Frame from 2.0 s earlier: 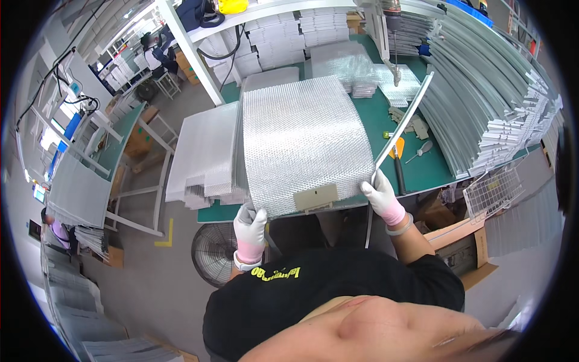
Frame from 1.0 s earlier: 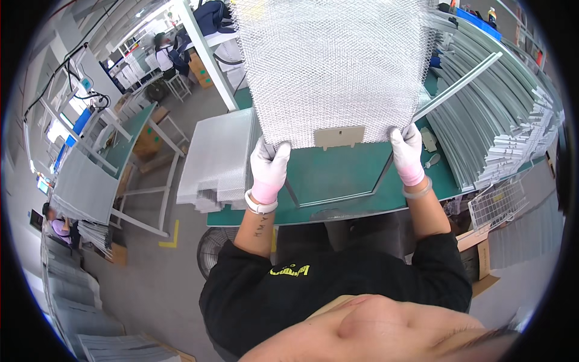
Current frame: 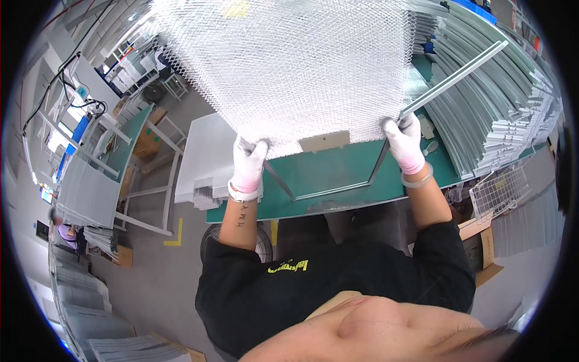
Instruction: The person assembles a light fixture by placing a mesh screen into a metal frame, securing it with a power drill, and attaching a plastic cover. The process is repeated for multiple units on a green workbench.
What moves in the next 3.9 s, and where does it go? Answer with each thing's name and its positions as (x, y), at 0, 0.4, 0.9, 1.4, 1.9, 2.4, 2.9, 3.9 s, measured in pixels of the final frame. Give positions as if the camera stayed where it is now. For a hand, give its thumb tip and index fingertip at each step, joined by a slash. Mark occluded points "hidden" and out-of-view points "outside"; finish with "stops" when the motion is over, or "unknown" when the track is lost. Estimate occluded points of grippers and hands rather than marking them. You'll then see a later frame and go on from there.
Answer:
silver mesh sheet with beige tab: (303, 68) (303, 69) (302, 79) (309, 73) (311, 78) (325, 120) (330, 146) (328, 151)
aluminium frame with hinged side: (380, 159) (380, 158) (376, 159) (378, 161) (377, 168) (396, 135) (398, 143) (378, 155)
left hand: (270, 139)/(263, 121) (271, 136)/(264, 120) (274, 148)/(265, 132) (261, 128)/(254, 111) (269, 138)/(262, 122) (291, 168)/(287, 156) (304, 186)/(291, 172) (259, 159)/(256, 142)
right hand: (383, 116)/(382, 107) (378, 116)/(382, 115) (376, 125)/(377, 107) (377, 111)/(380, 105) (381, 124)/(384, 117) (373, 160)/(376, 142) (361, 183)/(371, 165) (386, 123)/(381, 115)

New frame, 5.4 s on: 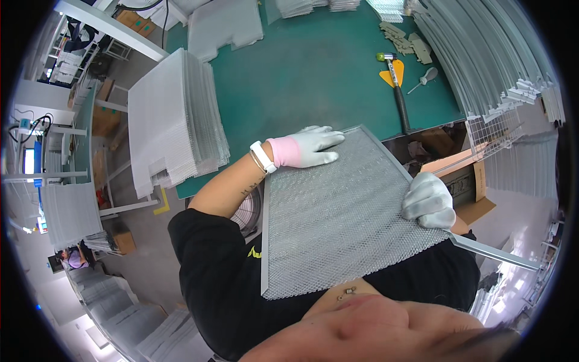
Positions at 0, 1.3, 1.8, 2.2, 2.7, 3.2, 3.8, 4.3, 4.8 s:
silver mesh sheet with beige tab: (344, 215) (344, 202) (345, 204) (319, 149) (291, 78) (297, 69) (304, 83) (301, 86) (297, 87)
aluminium frame with hinged side: (395, 166) (389, 139) (392, 147) (400, 126) (384, 51) (392, 52) (398, 75) (413, 50) (412, 54)
left hand: (336, 157)/(343, 136) (293, 217)/(308, 199) (286, 174)/(283, 154) (243, 191)/(240, 174) (233, 99)/(197, 90) (289, 139)/(251, 131) (237, 119)/(222, 96) (233, 115)/(221, 94) (208, 96)/(196, 78)
right hand: (420, 224)/(426, 217) (438, 193)/(435, 186) (433, 205)/(430, 195) (419, 122)/(418, 103) (323, 123)/(362, 81) (325, 121)/(359, 91) (335, 121)/(377, 95) (391, 50)/(427, 19) (388, 52)/(417, 23)

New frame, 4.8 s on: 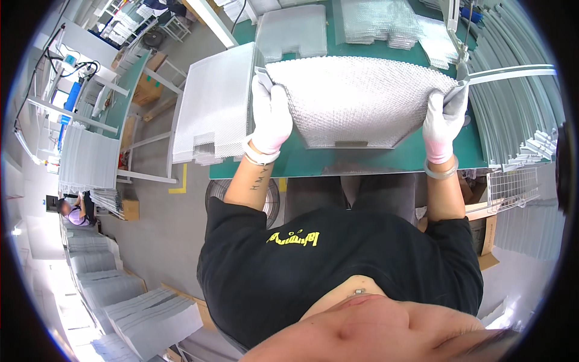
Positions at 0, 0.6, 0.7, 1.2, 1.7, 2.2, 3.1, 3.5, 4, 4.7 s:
silver mesh sheet with beige tab: (357, 101) (357, 103) (358, 103) (353, 101) (354, 96) (342, 99) (343, 96) (342, 95) (355, 103) (363, 109)
aluminium frame with hinged side: (452, 94) (452, 97) (453, 96) (448, 96) (447, 89) (439, 90) (434, 91) (437, 95) (448, 102) (445, 86)
left hand: (280, 87)/(272, 68) (269, 78)/(273, 66) (262, 74)/(275, 64) (280, 89)/(275, 75) (282, 89)/(285, 86) (261, 74)/(265, 65) (271, 87)/(270, 76) (257, 70)/(263, 70) (271, 65)/(273, 56) (288, 87)/(291, 80)
right hand: (434, 91)/(461, 71) (434, 94)/(460, 70) (434, 94)/(460, 71) (431, 94)/(459, 71) (428, 87)/(455, 65) (419, 87)/(446, 62) (415, 89)/(438, 61) (418, 93)/(437, 64) (430, 97)/(454, 70) (445, 96)/(445, 60)

